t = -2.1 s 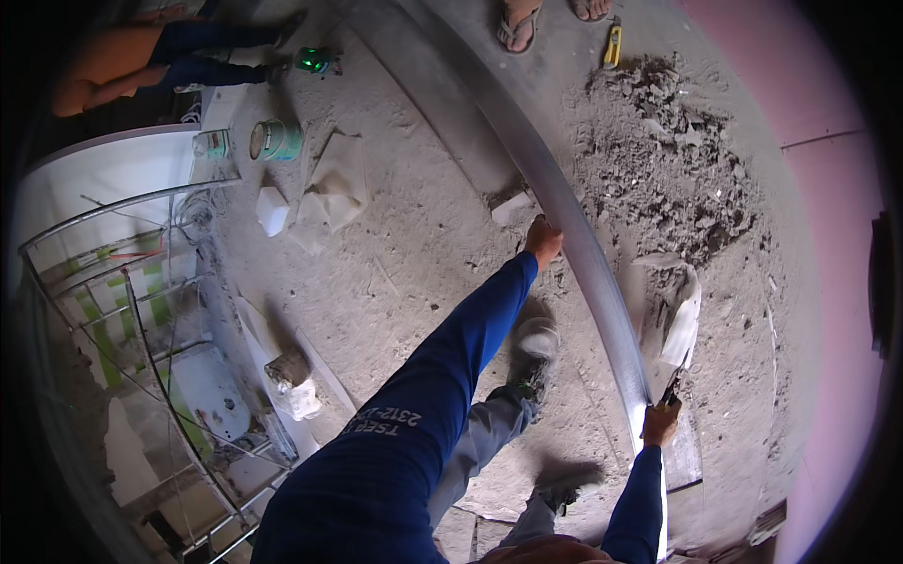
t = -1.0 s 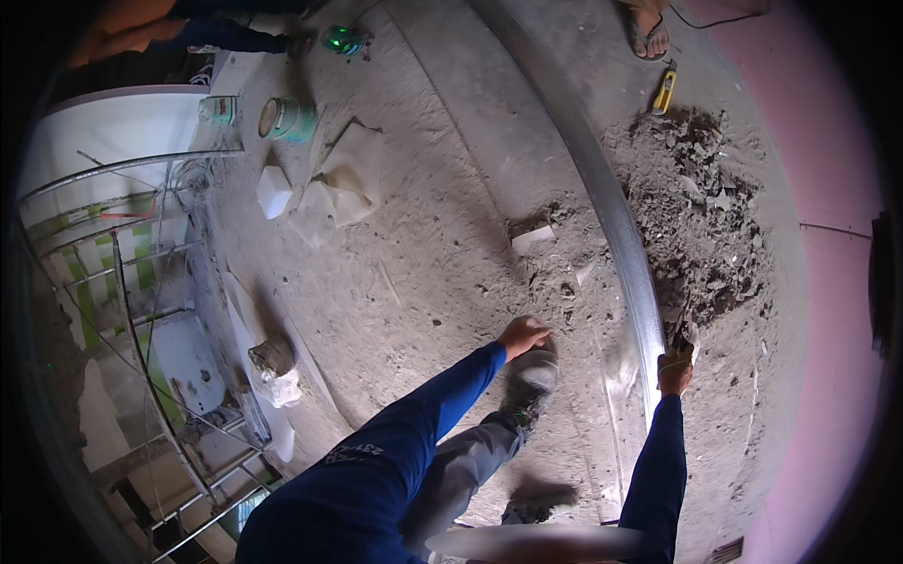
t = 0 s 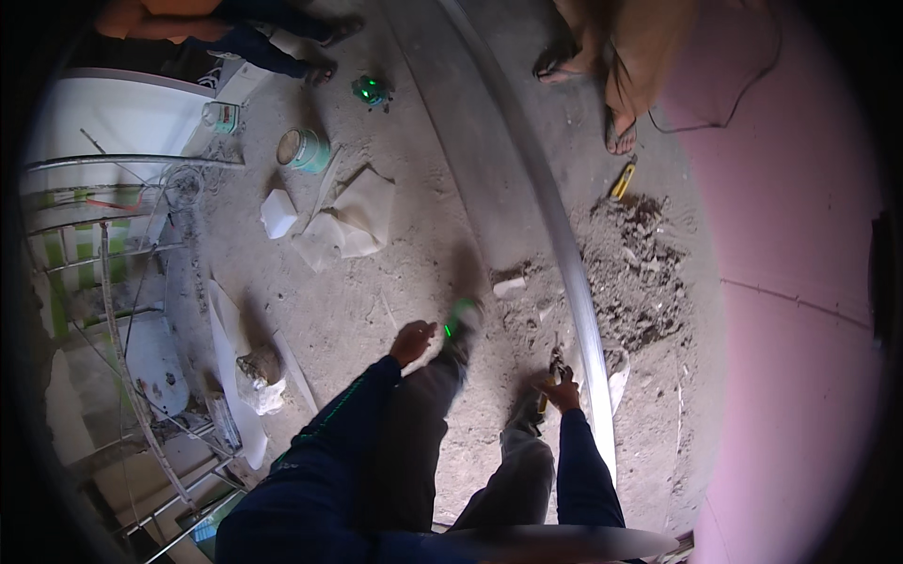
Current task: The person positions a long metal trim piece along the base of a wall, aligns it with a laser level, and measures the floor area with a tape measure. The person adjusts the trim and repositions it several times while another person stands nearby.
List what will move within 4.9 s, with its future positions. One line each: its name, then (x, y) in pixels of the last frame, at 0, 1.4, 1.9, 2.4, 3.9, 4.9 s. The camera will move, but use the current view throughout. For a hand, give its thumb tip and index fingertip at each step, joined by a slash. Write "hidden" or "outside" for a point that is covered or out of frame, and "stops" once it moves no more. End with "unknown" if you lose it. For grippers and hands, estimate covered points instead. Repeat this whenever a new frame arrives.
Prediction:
long silver metal trim channel: (543, 183) (525, 135) (520, 127) (517, 123) (545, 156) (529, 129)
yellow-handled tin snips: (553, 374) (488, 218) stops
left hand: (431, 333)/(434, 329) (518, 101)/(510, 111) (513, 106)/(505, 114) (510, 101)/(505, 108) (482, 94)/(479, 100) (506, 106)/(480, 85)
right hand: (533, 386)/(572, 368) (569, 280)/(597, 268) (567, 281)/(590, 268) (566, 276)/(591, 260) (576, 268)/(596, 250) (560, 271)/(583, 251)

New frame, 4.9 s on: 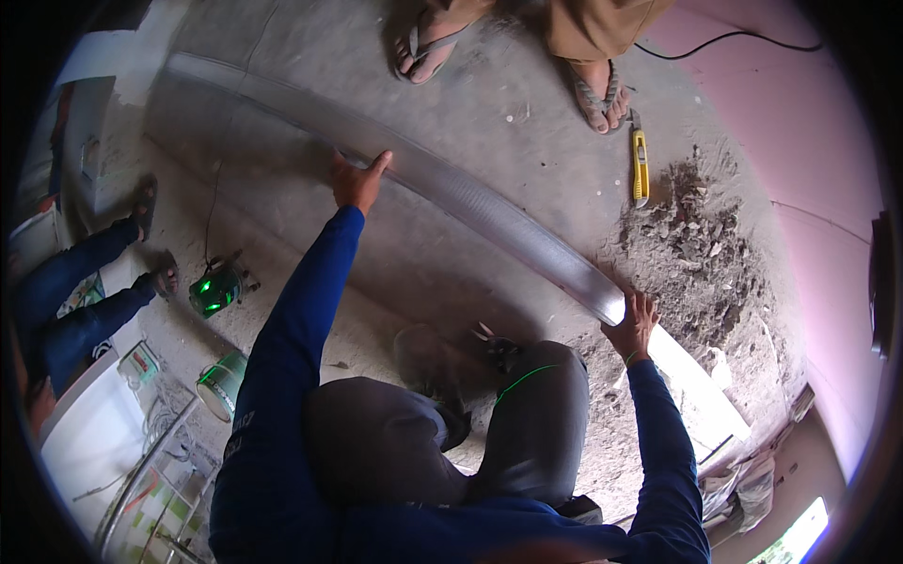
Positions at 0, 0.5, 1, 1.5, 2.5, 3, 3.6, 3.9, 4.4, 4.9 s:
long silver metal trim channel: (468, 202) (471, 195) (470, 193) (470, 197) (469, 199) (466, 179) (454, 185) (451, 183) (460, 186) (466, 185)
left hand: (389, 153)/(330, 150) (395, 150)/(341, 146) (395, 147)/(339, 144) (395, 149)/(340, 142) (403, 152)/(355, 148) (401, 151)/(347, 143) (400, 154)/(348, 152) (399, 155)/(344, 148) (402, 149)/(347, 143) (399, 145)/(387, 152)
right hand: (608, 323)/(625, 286) (612, 319)/(631, 287) (612, 316)/(631, 287) (610, 317)/(632, 286) (603, 320)/(631, 278) (606, 311)/(627, 275) (602, 316)/(624, 280) (603, 316)/(624, 278) (583, 303)/(618, 265) (366, 191)/(368, 195)

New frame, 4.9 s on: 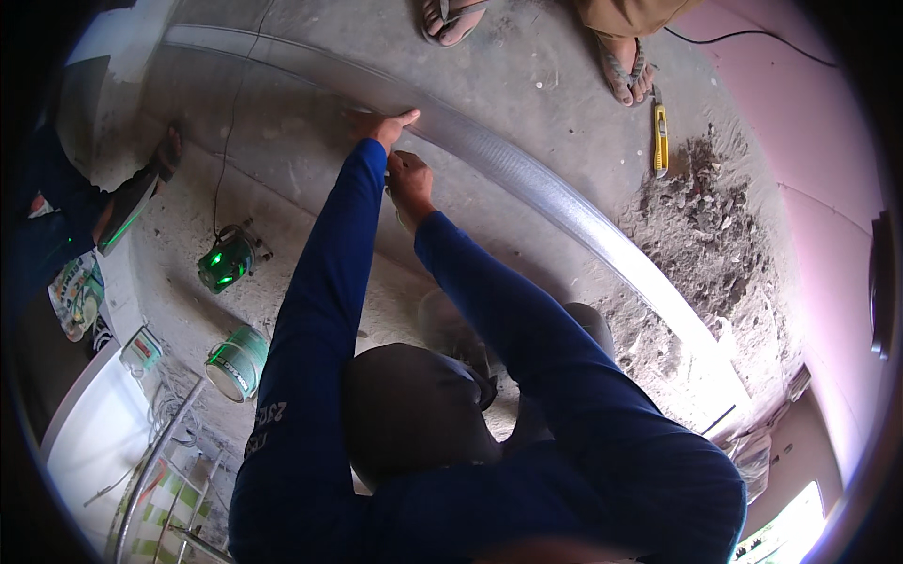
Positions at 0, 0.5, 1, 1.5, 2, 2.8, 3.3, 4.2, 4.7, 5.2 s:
long silver metal trim channel: (487, 149) (491, 149) (481, 157) (490, 152) (471, 139) (498, 160) (482, 155) (447, 134) (422, 120) (421, 116)
small dark pencil: hidden hidden hidden hidden hidden hidden hidden (465, 61) (328, 24) (464, 68)
left hand: (421, 108)/(405, 115) (422, 108)/(355, 112) (416, 111)/(407, 121) (417, 104)/(396, 104) (427, 112)/(350, 107) (375, 167)/(316, 159) (330, 127)/(279, 104) (360, 86)/(309, 58) (366, 85)/(320, 57) (366, 83)/(316, 58)
right hand: (390, 153)/(390, 157) (389, 142)/(380, 148) (385, 169)/(382, 178) (530, 185)/(528, 177) (474, 140)/(494, 109) (480, 141)/(497, 107) (477, 143)/(495, 107) (460, 72)/(471, 71) (327, 23)/(336, 25) (389, 40)/(395, 41)

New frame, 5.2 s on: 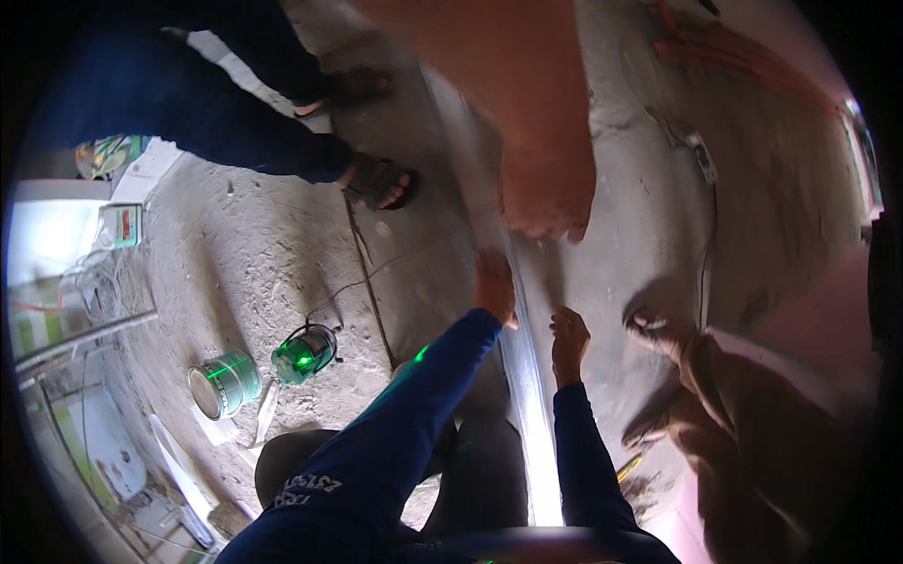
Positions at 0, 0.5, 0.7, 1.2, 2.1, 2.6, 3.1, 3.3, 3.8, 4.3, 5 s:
long silver metal trim channel: (528, 395) (548, 420) (557, 425) (555, 430) (517, 391) (515, 403) stops
small dark pencil: (573, 371) (587, 453) (572, 465) (553, 453) (550, 416) (541, 381) (552, 439) (541, 385) (554, 472) (560, 488) (567, 507)
left hand: (515, 321)/(504, 256) (485, 329)/(485, 328) (500, 367)/(491, 362) (501, 392)/(492, 383) (505, 319)/(496, 249) (502, 307)/(492, 239) stops
right hand: (558, 312)/(558, 309) (586, 457)/(587, 449) (572, 471)/(573, 464) (554, 460)/(557, 456) (550, 421)/(553, 424) (542, 390)/(544, 390) (552, 441)/(555, 444) (541, 394)/(544, 395) (553, 474)/(554, 476) (555, 474)/(556, 477) (565, 509)/(570, 508)

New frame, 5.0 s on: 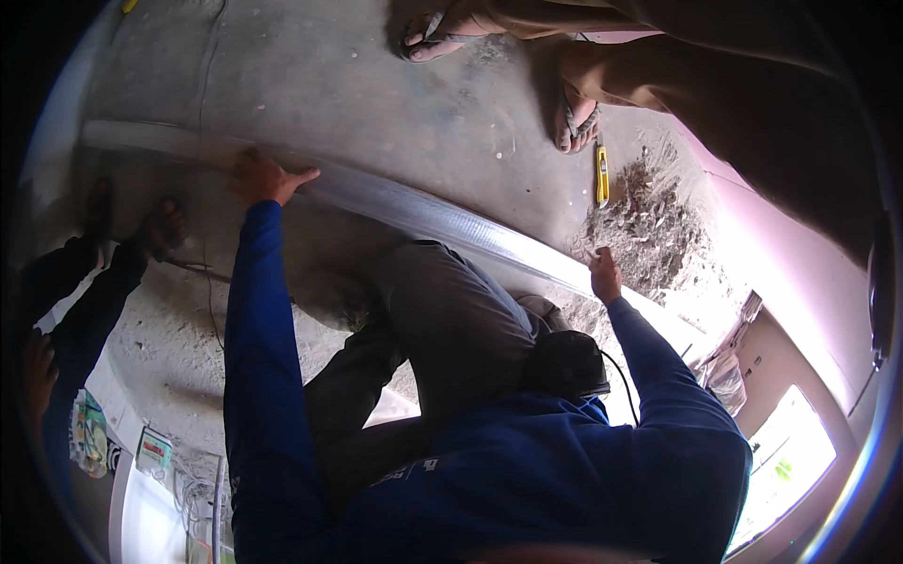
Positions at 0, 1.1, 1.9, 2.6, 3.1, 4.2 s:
small dark pencil: (590, 254) (408, 234) (408, 235) (407, 236) hidden hidden
left hand: (313, 170)/(245, 149) (314, 169)/(249, 147) (305, 171)/(248, 153) (316, 170)/(249, 147) (311, 171)/(248, 147) (611, 487)/(571, 446)
right hand: (590, 258)/(595, 253) (410, 243)/(420, 244) (551, 287)/(559, 293) (417, 239)/(418, 240) (563, 296)/(569, 296) (592, 277)/(589, 263)

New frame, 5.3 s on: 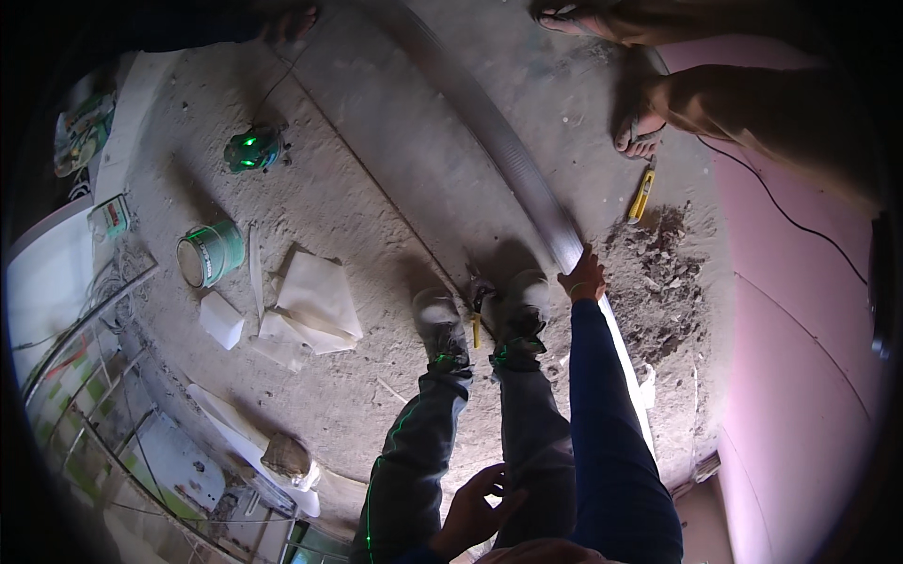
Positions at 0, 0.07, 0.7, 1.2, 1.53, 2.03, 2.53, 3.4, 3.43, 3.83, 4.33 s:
long silver metal trim channel: (515, 162) (514, 162) (537, 204) (560, 295) (590, 378) (601, 455) (510, 498) (338, 511) (335, 509) (308, 484) (287, 470)
left hand: (525, 494)/(508, 469) (526, 495)/(508, 468) (530, 496)/(513, 464) (515, 468)/(499, 445) (567, 431)/(547, 441) (601, 473)/(600, 466) (513, 534)/(510, 523) (264, 489)/(260, 483) (260, 488)/(257, 482) (247, 478)/(247, 475) (244, 466)/(247, 463)
right hand: (562, 277)/(589, 246) (564, 278)/(589, 247) (594, 344)/(615, 321) (598, 437)/(623, 418) (606, 497)/(627, 482) (612, 556)/(634, 542) outside/(633, 561) (371, 537)/(357, 523) (361, 534)/(348, 519) (303, 507)/(291, 491) (280, 490)/(265, 472)

